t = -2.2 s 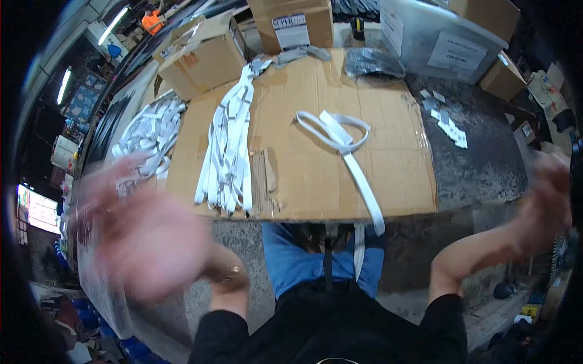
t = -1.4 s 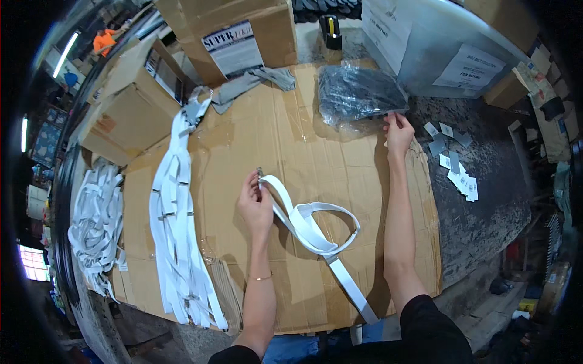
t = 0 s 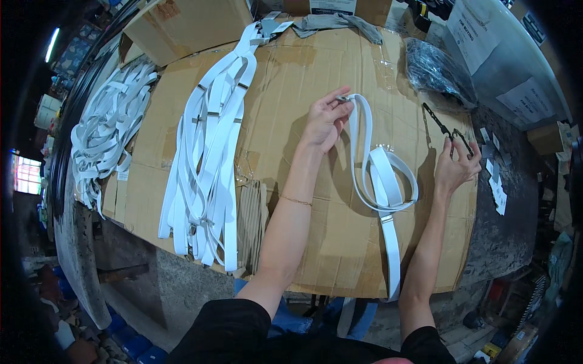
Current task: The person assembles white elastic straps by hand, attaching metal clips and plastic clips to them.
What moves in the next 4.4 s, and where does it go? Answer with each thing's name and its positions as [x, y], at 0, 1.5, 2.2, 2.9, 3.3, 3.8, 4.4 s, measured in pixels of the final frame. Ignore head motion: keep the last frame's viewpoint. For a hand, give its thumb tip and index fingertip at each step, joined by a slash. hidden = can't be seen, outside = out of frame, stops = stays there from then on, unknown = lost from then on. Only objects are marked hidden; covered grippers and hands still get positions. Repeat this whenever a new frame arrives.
white elastic suspenders: [383, 177] [399, 159] [386, 164] [368, 165] [376, 172] [366, 164] [375, 188]
black plastic hanger clip: [437, 121] [438, 122] [430, 111] [448, 132] [425, 140] [393, 151] [399, 161]
left hand: [348, 100]/[349, 90] [379, 130]/[367, 127] [380, 117]/[369, 90] [367, 96]/[363, 83] [366, 84]/[363, 65] [350, 75]/[356, 61] [395, 117]/[390, 105]
right hand: [450, 142]/[456, 142] [455, 138]/[454, 134] [444, 133]/[442, 125] [456, 133]/[446, 124] [390, 166]/[384, 149] [381, 160]/[377, 155] [403, 143]/[399, 135]

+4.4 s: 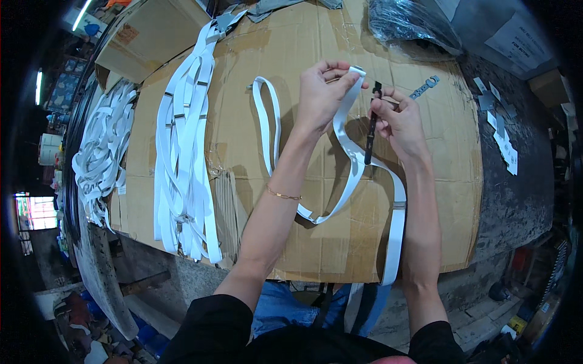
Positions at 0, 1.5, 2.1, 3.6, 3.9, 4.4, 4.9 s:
white elastic suspenders: [357, 158] [369, 172] [370, 173] stops
black plastic hanger clip: [373, 123] [383, 105] [369, 74] [408, 93] [413, 96] [406, 84] [412, 91]
left hand: [356, 75]/[350, 64] [373, 96]/[376, 83] [364, 88]/[368, 75] [388, 108]/[386, 102] [392, 110]/[391, 102] [386, 104]/[383, 101] [386, 110]/[388, 103]
right hand: [371, 101]/[368, 94] [388, 95]/[384, 86] [374, 103]/[378, 95] [395, 104]/[408, 85] [399, 108]/[413, 86] [401, 101]/[404, 77] [404, 96]/[409, 86]

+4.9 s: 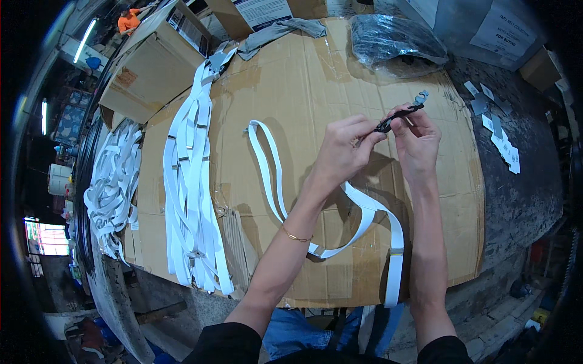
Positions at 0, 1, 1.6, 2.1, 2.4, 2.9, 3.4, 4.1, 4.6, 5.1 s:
left hand: [377, 137]/[378, 130] [374, 126]/[375, 117] [372, 125]/[372, 118] [380, 127]/[388, 136] [383, 124]/[388, 123] [384, 132]/[387, 115] [387, 134]/[389, 116] [385, 136]/[384, 119] [387, 130]/[387, 122] [377, 126]/[379, 118]
right hand: [392, 121]/[396, 109] [384, 125]/[389, 112] [386, 123]/[390, 115] [399, 116]/[398, 105] [387, 121]/[388, 106] [397, 122]/[399, 104] [396, 126]/[398, 108] [394, 128]/[396, 116] [391, 128]/[394, 113] [384, 125]/[384, 116]

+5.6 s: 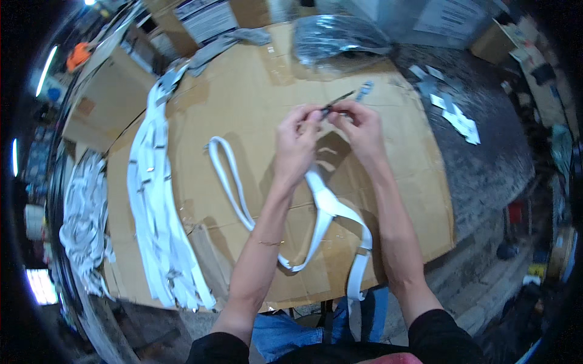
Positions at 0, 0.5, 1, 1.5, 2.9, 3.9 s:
white elastic suspenders: [326, 204] [335, 208] [340, 204] [334, 207] [339, 205] [328, 188]
black plastic hanger clip: [335, 102] [307, 96] [325, 97] [331, 94] [317, 104] hidden
left hand: [314, 114]/[319, 110] [302, 113]/[313, 109] [313, 114]/[321, 108] [315, 116]/[318, 110] [307, 120]/[312, 110] [313, 86]/[311, 73]
right hand: [329, 118]/[327, 109] [313, 125]/[318, 109] [324, 120]/[329, 104] [325, 118]/[325, 103] [320, 118]/[319, 111] [375, 309]/[391, 308]

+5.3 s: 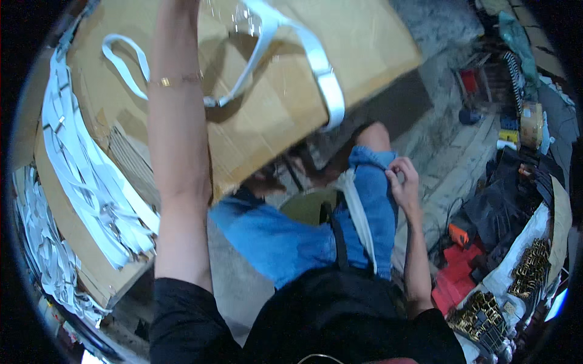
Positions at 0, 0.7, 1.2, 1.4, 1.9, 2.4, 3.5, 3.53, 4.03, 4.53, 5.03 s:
white elastic suspenders: [270, 18] [271, 36] [269, 57] [271, 59] [263, 66] [259, 56] [251, 63] stops
grey paper tag: hidden hidden hidden hidden hidden [229, 4] outside outside outside outside outside
right hand: [391, 174]/[393, 169] outside [403, 1]/[400, 0] [401, 3]/[401, 1] outside outside outside outside outside outside outside

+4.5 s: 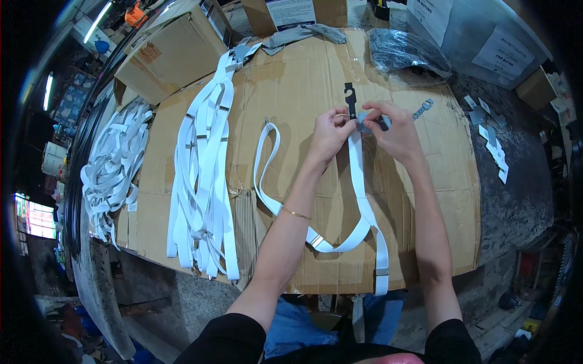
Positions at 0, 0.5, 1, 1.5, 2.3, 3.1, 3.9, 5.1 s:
black plastic hanger clip: [351, 100] [350, 100] [352, 100] [349, 99] [351, 101] [348, 100] [350, 102] [378, 102]
grey paper tag: [373, 123] [372, 122] [371, 122] [371, 121] [374, 124] hidden [370, 126] [399, 137]
left hand: [356, 123]/[352, 113] [355, 123]/[350, 112] [357, 125]/[353, 114] [356, 122]/[352, 113] [356, 125]/[355, 115] [355, 124]/[352, 112] [358, 124]/[353, 112] [374, 139]/[366, 113]
right hand: [372, 122]/[368, 108] [370, 122]/[365, 110] [368, 123]/[366, 111] [368, 122]/[366, 112] [366, 123]/[365, 115] [367, 122]/[368, 114] [367, 126]/[369, 121] [382, 98]/[388, 102]

